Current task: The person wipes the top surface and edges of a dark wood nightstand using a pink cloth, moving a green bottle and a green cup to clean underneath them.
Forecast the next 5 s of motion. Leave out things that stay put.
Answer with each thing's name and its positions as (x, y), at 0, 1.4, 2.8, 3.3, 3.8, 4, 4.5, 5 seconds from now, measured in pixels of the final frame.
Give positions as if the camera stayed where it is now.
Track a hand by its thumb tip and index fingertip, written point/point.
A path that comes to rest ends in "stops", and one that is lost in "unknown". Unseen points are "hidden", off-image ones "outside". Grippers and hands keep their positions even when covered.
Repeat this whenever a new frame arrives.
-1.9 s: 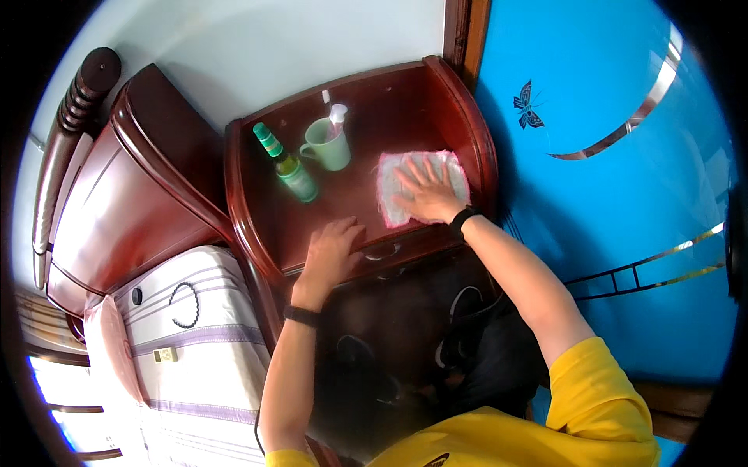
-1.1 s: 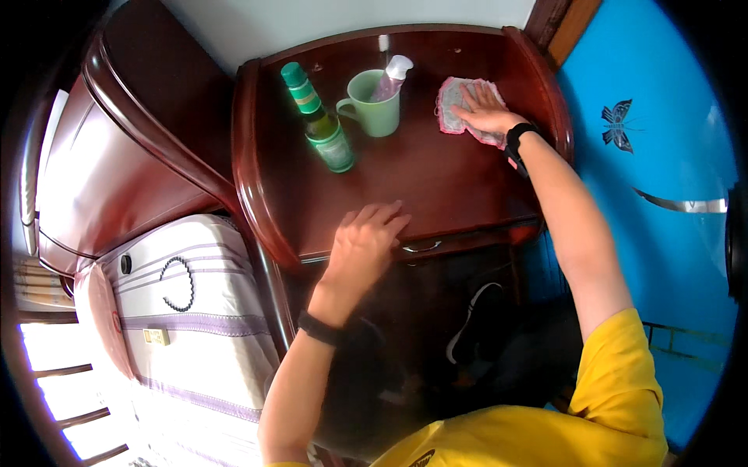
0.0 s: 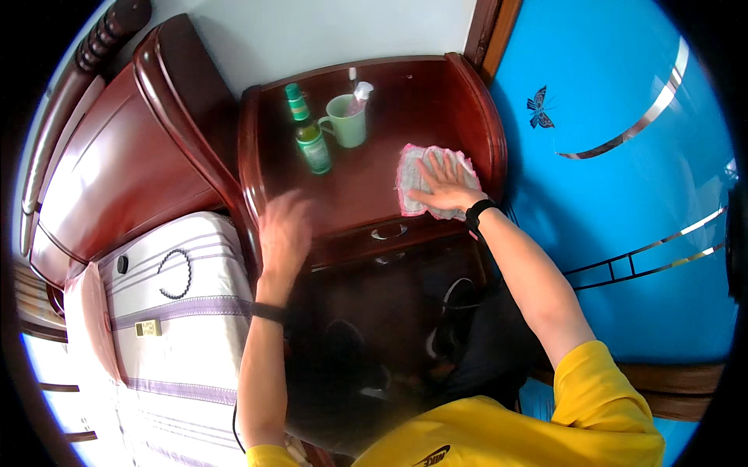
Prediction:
pink-edged cloth: (437, 181) (361, 202) (425, 128) (439, 179) (423, 195) (388, 202) (320, 188) (316, 153)
green glass bottle: (309, 133) (309, 133) (356, 123) (391, 111) (402, 106) stops
left hand: (302, 222)/(306, 198) (311, 173)/(275, 142) (363, 160)/(342, 147) (389, 146)/(373, 130) (381, 163)/(375, 144) (345, 173)/(339, 156) (265, 186)/(261, 172) (270, 186)/(264, 173)
right hand: (403, 196)/(416, 161) (334, 221)/(335, 188) (410, 131)/(419, 114) (418, 192)/(424, 162) (398, 216)/(398, 182) (365, 226)/(364, 191) (297, 205)/(294, 179) (295, 176)/(296, 157)

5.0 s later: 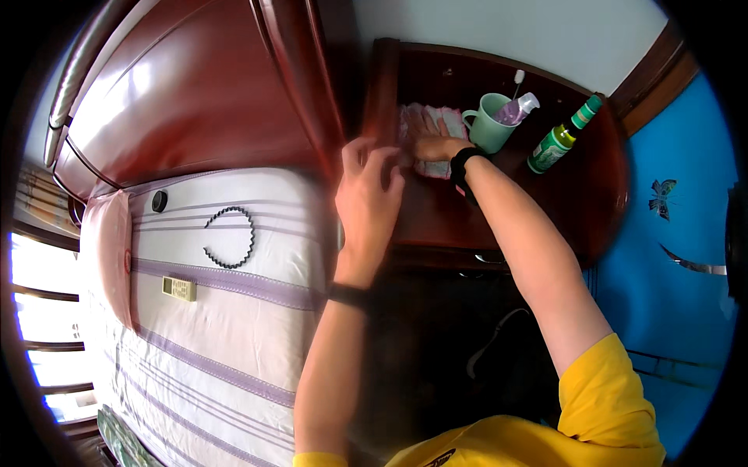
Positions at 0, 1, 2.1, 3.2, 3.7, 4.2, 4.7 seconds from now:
pink-edged cloth: (432, 138) (440, 189) (443, 139) (436, 152) (466, 193) (557, 214) (561, 204)
left hand: (391, 170)/(389, 152) (386, 168)/(390, 153) (386, 171)/(389, 161) (391, 169)/(394, 163) (381, 167)/(382, 155) (435, 175)/(448, 166) (497, 146)/(469, 118)
right hand: (401, 156)/(406, 134) (409, 195)/(416, 161) (419, 153)/(425, 121) (403, 165)/(411, 142) (436, 204)/(441, 167) (536, 216)/(542, 184) (543, 202)/(553, 175)

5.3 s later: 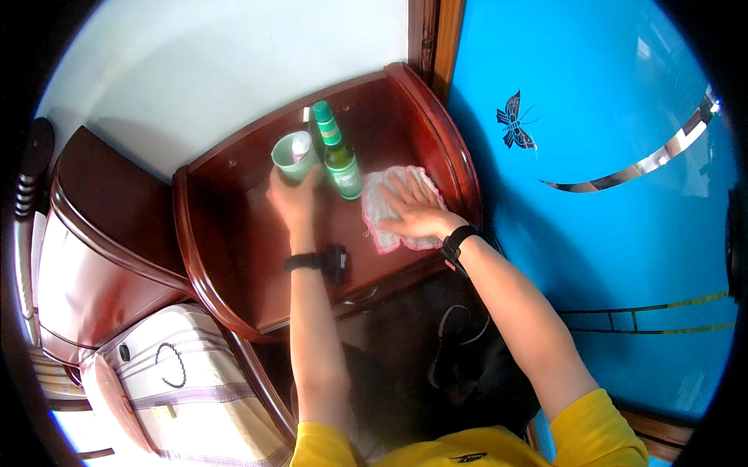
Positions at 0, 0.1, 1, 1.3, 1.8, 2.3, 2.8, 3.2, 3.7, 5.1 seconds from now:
pink-edged cloth: (403, 207) (403, 207) (392, 236) (345, 244) (307, 205) (318, 193) (333, 242) (320, 259) (318, 246) (305, 202)
green cup with toiletries: (297, 160) (295, 161) (244, 210) (236, 219) stops
left hand: (324, 162)/(281, 159) (320, 165)/(278, 163) (261, 221)/(222, 216) (236, 233)/(220, 219) (219, 259)/(221, 247) (222, 256)/(226, 249) (240, 264)/(244, 256) (302, 283)/(302, 265) (346, 268)/(329, 233) (326, 210)/(305, 184)
right hand: (381, 227)/(382, 184) (379, 229)/(379, 186) (362, 258)/(372, 211) (317, 271)/(325, 223) (275, 232)/(289, 188) (289, 214)/(298, 175) (309, 271)/(307, 230) (333, 284)/(311, 264) (349, 267)/(319, 257) (538, 321)/(518, 264)

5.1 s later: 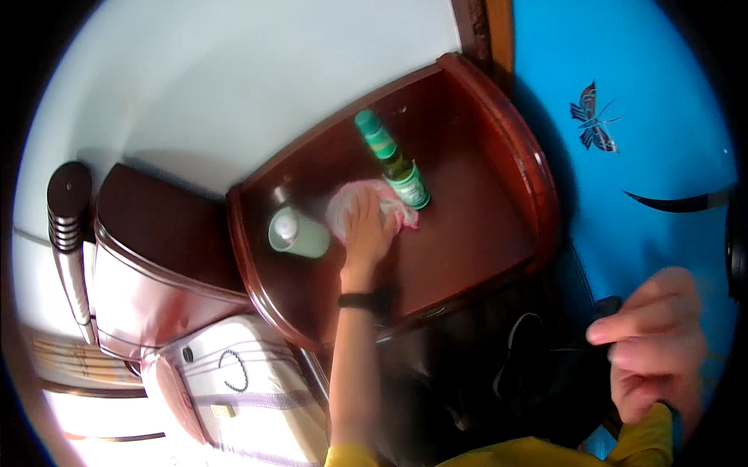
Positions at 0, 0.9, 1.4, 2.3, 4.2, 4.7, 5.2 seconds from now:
pink-edged cloth: (368, 209) (362, 205) (368, 212) (380, 226) (364, 293) (358, 295) (475, 242)
right hand: (604, 399)/(597, 337) (592, 403)/(591, 362) (605, 416)/(607, 383) (424, 249)/(407, 238) (358, 329)/(342, 291) (355, 329)/(341, 296) (468, 280)/(458, 222)

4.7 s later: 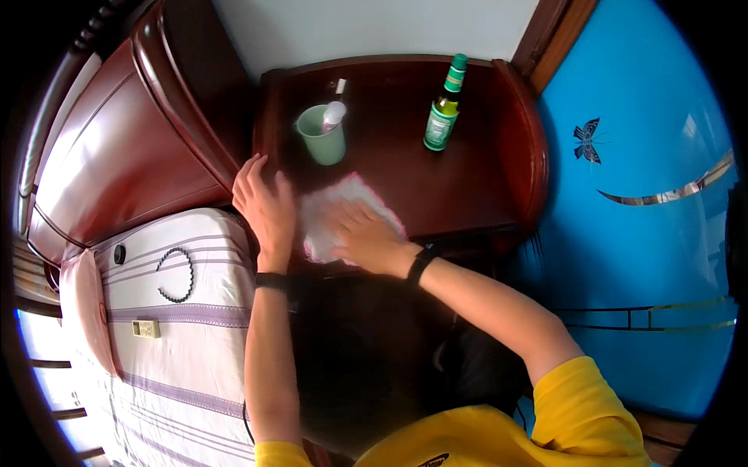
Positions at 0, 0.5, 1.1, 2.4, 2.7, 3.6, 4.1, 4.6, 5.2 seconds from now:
pink-edged cloth: (348, 219) (469, 203) (376, 213) (469, 213) (476, 212) (469, 243) (468, 243) (459, 246) (475, 243)
left hand: (279, 174)/(262, 156) (276, 172)/(260, 156) (283, 171)/(266, 153) (312, 196)/(315, 177) (339, 210)/(343, 193) (359, 209)/(363, 197) stops
right hand: (334, 254)/(329, 216) (453, 234)/(459, 183) (360, 250)/(356, 198) (450, 233)/(455, 202) (456, 228)/(489, 208) (487, 231)/(473, 223) (491, 232)/(476, 222) (495, 237)/(479, 226) (499, 241)/(482, 228)

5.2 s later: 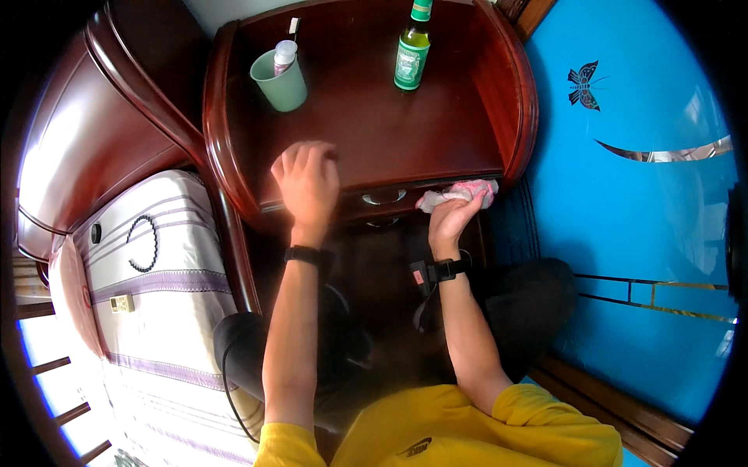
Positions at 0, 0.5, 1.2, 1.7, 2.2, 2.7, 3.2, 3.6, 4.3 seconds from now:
pink-edged cloth: (458, 194) (450, 195) (452, 199) (445, 198) (436, 201) (475, 166) (396, 163) (471, 163) (457, 188)
right hand: (485, 192)/(466, 178) (482, 189)/(459, 174) (472, 188)/(454, 179) (474, 189)/(453, 182) (462, 185)/(445, 179) (450, 169)/(474, 161) (371, 187)/(376, 171) (445, 173)/(455, 154) (471, 176)/(467, 178)

